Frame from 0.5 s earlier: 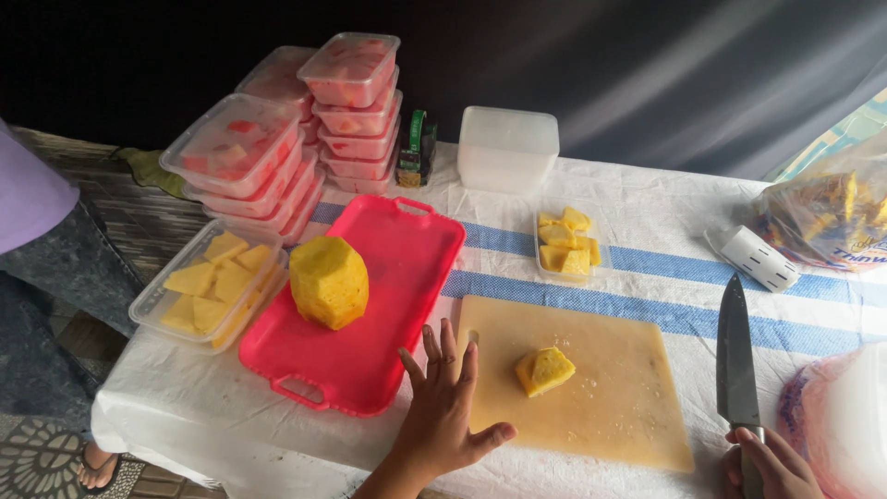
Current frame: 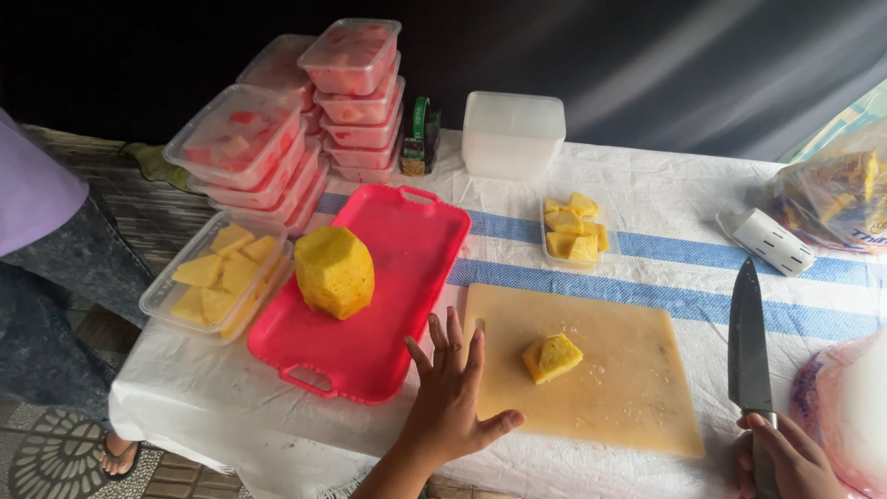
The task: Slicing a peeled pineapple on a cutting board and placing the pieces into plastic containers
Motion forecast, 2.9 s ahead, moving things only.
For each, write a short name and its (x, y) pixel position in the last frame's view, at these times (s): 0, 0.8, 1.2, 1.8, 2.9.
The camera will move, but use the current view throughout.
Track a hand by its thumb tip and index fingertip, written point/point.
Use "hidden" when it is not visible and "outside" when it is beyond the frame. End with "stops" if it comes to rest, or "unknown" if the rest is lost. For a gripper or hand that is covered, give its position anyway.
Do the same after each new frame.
large kitchen knife: (750, 362) (749, 364) (751, 362) (750, 360) (608, 393)
left hand: (523, 419)/(480, 328) (524, 418)/(480, 329) (525, 417)/(479, 328) (524, 417)/(480, 328) (557, 374)/(555, 349)
right hand: (751, 417)/(742, 429) (752, 416)/(740, 432) (751, 416)/(742, 432) (752, 415)/(742, 431) (649, 475)/(679, 479)

